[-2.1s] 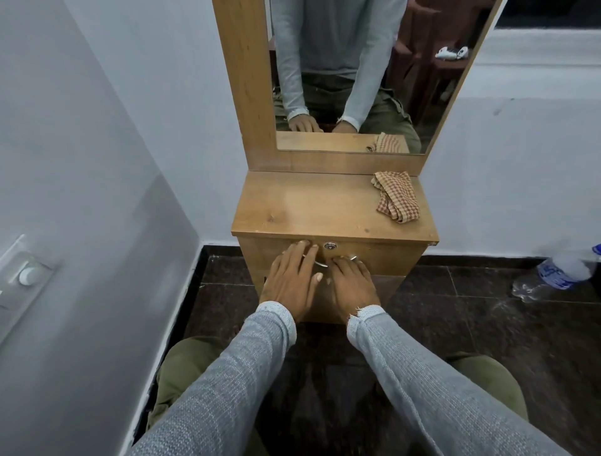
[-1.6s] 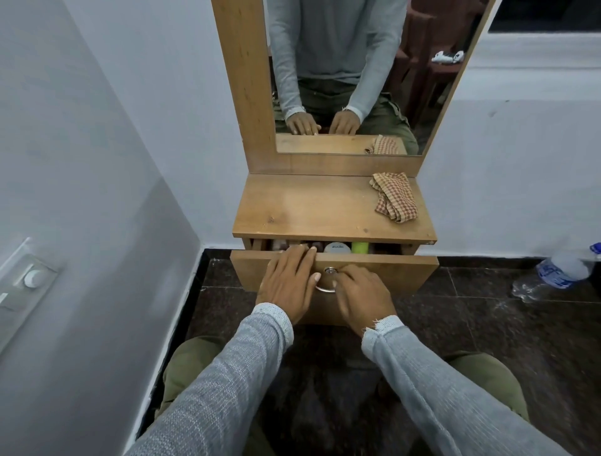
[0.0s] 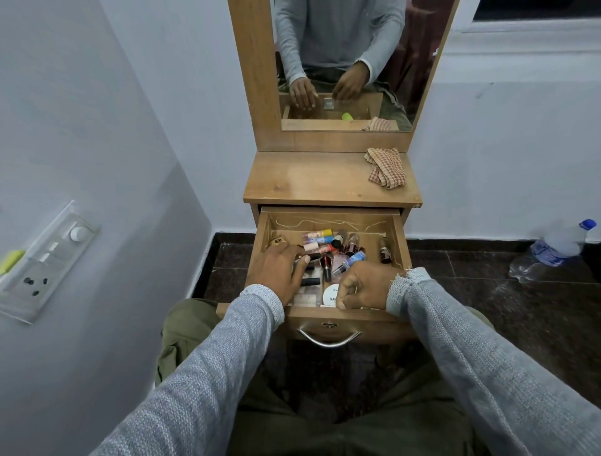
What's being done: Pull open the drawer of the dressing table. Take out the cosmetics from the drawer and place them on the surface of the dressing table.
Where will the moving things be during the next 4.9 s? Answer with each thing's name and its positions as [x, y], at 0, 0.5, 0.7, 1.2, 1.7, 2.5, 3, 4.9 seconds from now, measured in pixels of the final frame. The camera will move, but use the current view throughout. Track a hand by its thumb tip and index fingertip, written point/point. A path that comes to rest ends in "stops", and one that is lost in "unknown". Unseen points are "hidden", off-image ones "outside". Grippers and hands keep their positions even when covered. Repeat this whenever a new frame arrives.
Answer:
lime green bottle: [365, 289] [365, 289] [365, 289] [364, 298] [353, 265] [297, 165] [276, 145] [272, 143]
left hand: [305, 255]/[302, 251] [302, 255]/[299, 247] [304, 254]/[303, 246] [307, 251]/[309, 243] [308, 243]/[315, 232] [306, 183]/[291, 172] [285, 157]/[271, 151] [338, 262]/[343, 253]
right hand: [338, 305]/[337, 307] [374, 253]/[358, 256] [373, 278]/[354, 273] [363, 287]/[345, 282] [358, 278]/[352, 258] [324, 215]/[328, 203] [326, 233]/[328, 231] unknown

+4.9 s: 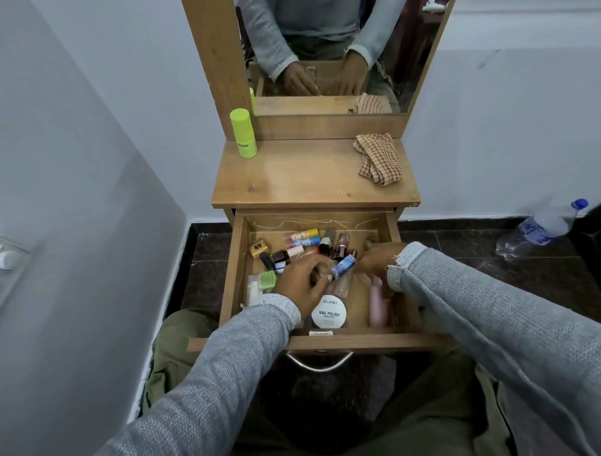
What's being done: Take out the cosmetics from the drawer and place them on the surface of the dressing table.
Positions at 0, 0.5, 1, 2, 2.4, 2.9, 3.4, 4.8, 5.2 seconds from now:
pink bottle with white cap: [377, 302] [325, 255] [308, 246] [307, 244] [295, 210] [275, 146] [277, 148] [269, 125] [269, 125]
clear perfume bottle with rose-gold cap: [345, 277] hidden hidden [352, 258] [336, 224] [310, 153] [300, 154] [286, 128] [287, 128]
left hand: [327, 275]/[332, 265] [333, 269]/[323, 255] [318, 257]/[305, 244] [317, 256]/[303, 243] [306, 223]/[293, 213] [288, 160]/[273, 149] [287, 167]/[273, 155] [276, 147]/[267, 149] [276, 150]/[268, 147]

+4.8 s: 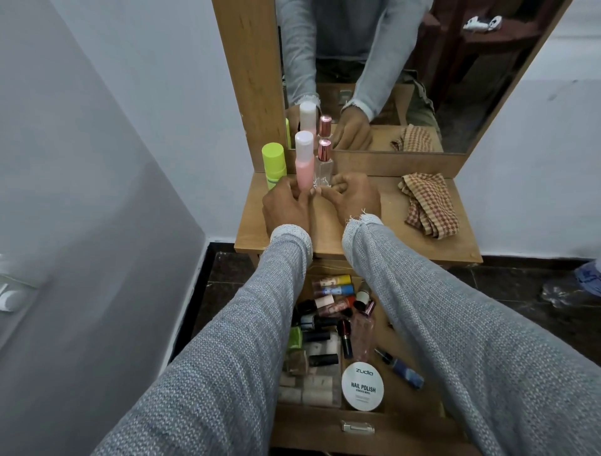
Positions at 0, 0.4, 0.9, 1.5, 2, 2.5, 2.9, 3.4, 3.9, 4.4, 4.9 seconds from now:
pink perfume bottle with rose-gold cap: [362, 332] [362, 332] [362, 332] [362, 332] [362, 325] [371, 311] [360, 256] [360, 208] [348, 168] stops
left hand: [310, 186]/[300, 186] [310, 188]/[301, 184] [322, 253]/[322, 237] [331, 321]/[334, 306] [333, 321]/[337, 308] [345, 316]/[345, 298] [353, 284]/[351, 271] [339, 233]/[332, 216] [327, 244]/[315, 201] [327, 243]/[315, 201] [322, 240]/[315, 207]
right hand: [317, 187]/[328, 187] [318, 191]/[328, 189] [365, 252]/[367, 254] [358, 326]/[356, 316] [360, 340]/[368, 301] [371, 320]/[372, 280] [360, 271]/[366, 217] [351, 220]/[360, 193] [341, 179]/[354, 163] [338, 184]/[350, 175] [353, 211]/[378, 171]

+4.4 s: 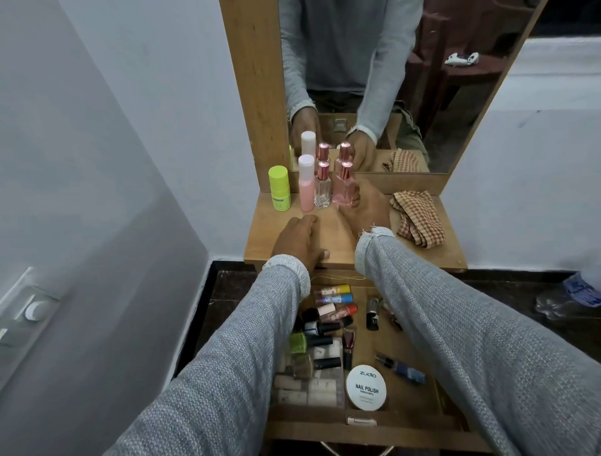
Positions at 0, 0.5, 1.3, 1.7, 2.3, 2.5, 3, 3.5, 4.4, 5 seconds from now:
small blue spray bottle: [403, 369] [403, 369] [403, 369] [402, 374] [370, 345] [366, 341] [369, 276] [366, 234] [369, 223] [369, 214]
beige nail polish with black cap: [312, 365] [312, 365] [312, 365] [317, 364] [320, 356] [327, 344] [353, 259] [350, 226] [356, 220] [357, 214]
left hand: [328, 253]/[316, 217] [323, 251]/[316, 222] [316, 340]/[323, 328] [318, 378]/[319, 349] [316, 367]/[318, 340] [325, 360]/[325, 329] [356, 280]/[354, 259] [356, 244]/[352, 225] [348, 236]/[348, 222] [345, 234]/[346, 222]
right hand: [336, 201]/[346, 193] [350, 225]/[371, 189] [388, 361]/[400, 364] [383, 354]/[396, 364] [369, 331]/[370, 328] [367, 328]/[365, 323] [371, 260]/[371, 256] [367, 223]/[367, 216] [351, 238]/[366, 223] [354, 227]/[368, 217]

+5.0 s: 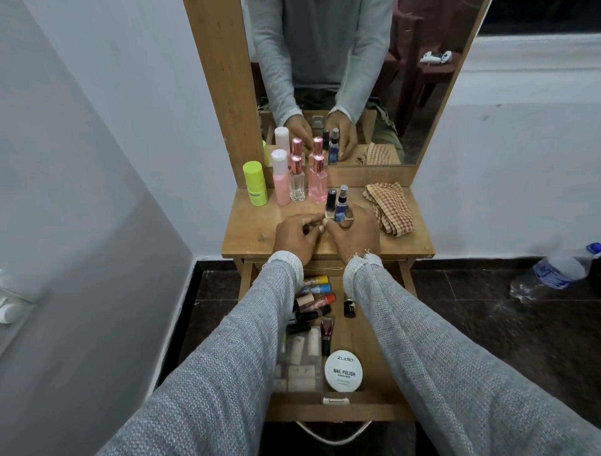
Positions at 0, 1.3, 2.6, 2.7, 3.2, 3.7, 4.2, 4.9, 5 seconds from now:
small blue spray bottle: [341, 205] [337, 169] stops
beige nail polish with black cap: [330, 206] [336, 189] stops
green nail polish with black cap: hidden hidden [289, 330] [289, 330] [282, 278] [286, 218] [289, 219] [293, 199] [294, 197]
pale blue nail polish with black cap: hidden hidden [299, 320] [300, 319] [319, 281] [317, 224] [311, 221] [304, 198] [304, 196]
left hand: [320, 226]/[320, 214] [321, 227]/[321, 214] [274, 338]/[287, 303] [275, 341]/[287, 303] [289, 294]/[281, 272] [294, 235]/[284, 218] [295, 239]/[284, 220] [298, 212]/[290, 209] [299, 211]/[290, 207]
right hand: [328, 218]/[342, 208] [338, 203]/[341, 182] [307, 317]/[310, 319] [307, 318]/[308, 321] [326, 272]/[324, 265] [318, 217]/[318, 210] [312, 226]/[314, 198] [309, 209]/[311, 210] [310, 206]/[310, 212]

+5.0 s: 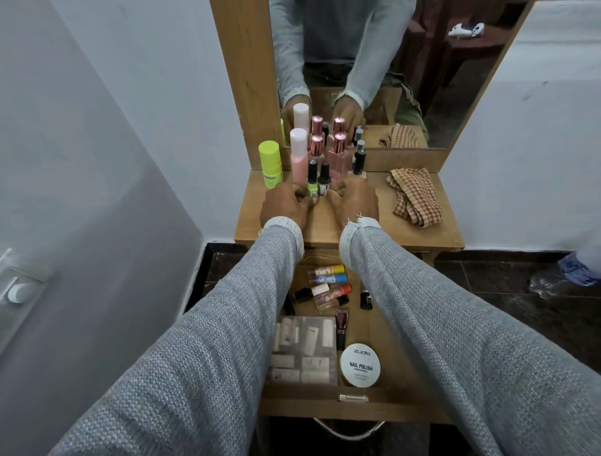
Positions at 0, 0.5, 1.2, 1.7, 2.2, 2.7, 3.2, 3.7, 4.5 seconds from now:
round white nail polish remover tub: [361, 366] [361, 366] [361, 366] [361, 366] [360, 365] [353, 321] [285, 226] [268, 212] [268, 212]
left hand: [317, 196]/[308, 192] [316, 195]/[308, 189] [307, 265]/[315, 251] [309, 303]/[317, 293] [312, 313]/[321, 306] [339, 312]/[334, 307] [278, 228]/[267, 227] [262, 204]/[253, 210] [323, 293]/[330, 287]
right hand: [329, 192]/[329, 197] [329, 189]/[329, 190] [347, 240]/[343, 232] [362, 306]/[361, 305] [359, 376]/[359, 346] [352, 321]/[357, 305] [353, 281]/[350, 282] [357, 287]/[354, 291] [391, 289]/[391, 287]

